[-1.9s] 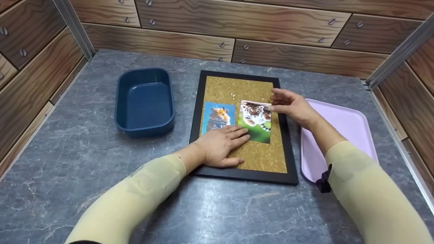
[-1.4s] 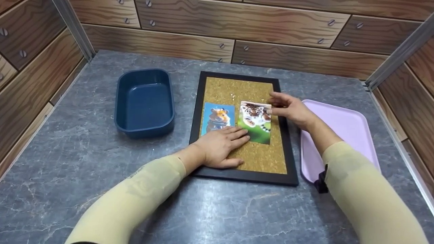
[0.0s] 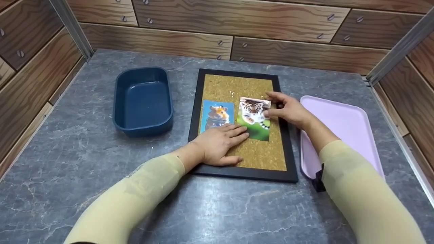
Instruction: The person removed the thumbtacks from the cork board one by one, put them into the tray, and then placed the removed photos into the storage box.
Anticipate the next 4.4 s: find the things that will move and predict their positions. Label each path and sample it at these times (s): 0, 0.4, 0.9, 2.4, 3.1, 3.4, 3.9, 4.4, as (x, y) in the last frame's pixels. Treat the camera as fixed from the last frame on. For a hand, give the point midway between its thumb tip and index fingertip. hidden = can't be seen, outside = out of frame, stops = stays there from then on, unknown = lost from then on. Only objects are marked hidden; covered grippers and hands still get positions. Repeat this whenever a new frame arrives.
right hand: (270, 107) (271, 105) (272, 103) (273, 116) stops

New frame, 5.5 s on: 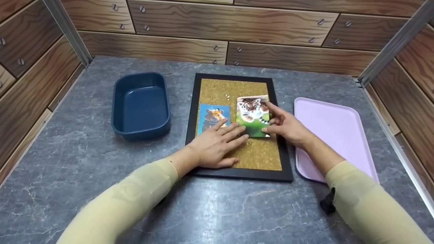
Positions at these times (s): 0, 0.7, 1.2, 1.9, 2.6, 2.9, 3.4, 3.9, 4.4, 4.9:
tiger cub photo: (253, 117) (253, 114) (252, 110) (238, 96) (226, 88) (220, 86) (204, 86) (187, 89) (172, 92) (162, 97)
left hand: (249, 151) (230, 135) (194, 117) (149, 117) (130, 117) stops
right hand: (269, 120) (269, 118) (268, 112) (255, 99) (245, 92) (239, 89) (225, 89) (208, 91) (194, 94) (183, 98)

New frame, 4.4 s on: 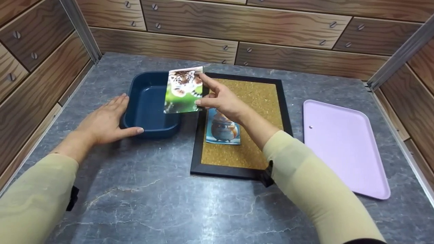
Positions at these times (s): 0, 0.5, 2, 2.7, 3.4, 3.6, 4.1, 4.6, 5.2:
tiger cub photo: (184, 90) (173, 95) (156, 101) (156, 106) (157, 108) (156, 108) (156, 109) (156, 112) (158, 112)
right hand: (205, 93) (193, 97) (175, 103) (172, 107) (173, 110) (174, 110) (173, 109) (175, 108) (181, 102)

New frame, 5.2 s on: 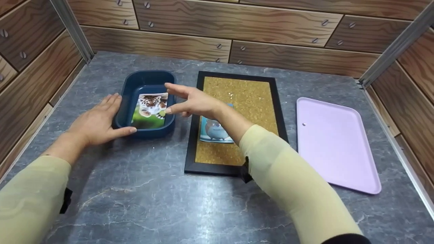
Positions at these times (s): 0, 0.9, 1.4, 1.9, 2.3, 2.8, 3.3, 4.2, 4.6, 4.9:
right hand: (174, 101) (204, 91) (225, 90) (233, 92) (236, 95) (233, 98) (232, 101) (229, 107) stops

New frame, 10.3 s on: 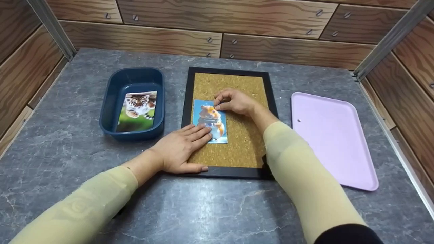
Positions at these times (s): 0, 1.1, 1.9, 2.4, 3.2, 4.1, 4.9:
small metal thumbtack: (215, 106) (215, 105) (216, 103) (217, 103) (226, 100) (248, 99) (272, 96)
right hand: (223, 111) (223, 110) (223, 106) (224, 107) (234, 107) (255, 104) (278, 102)

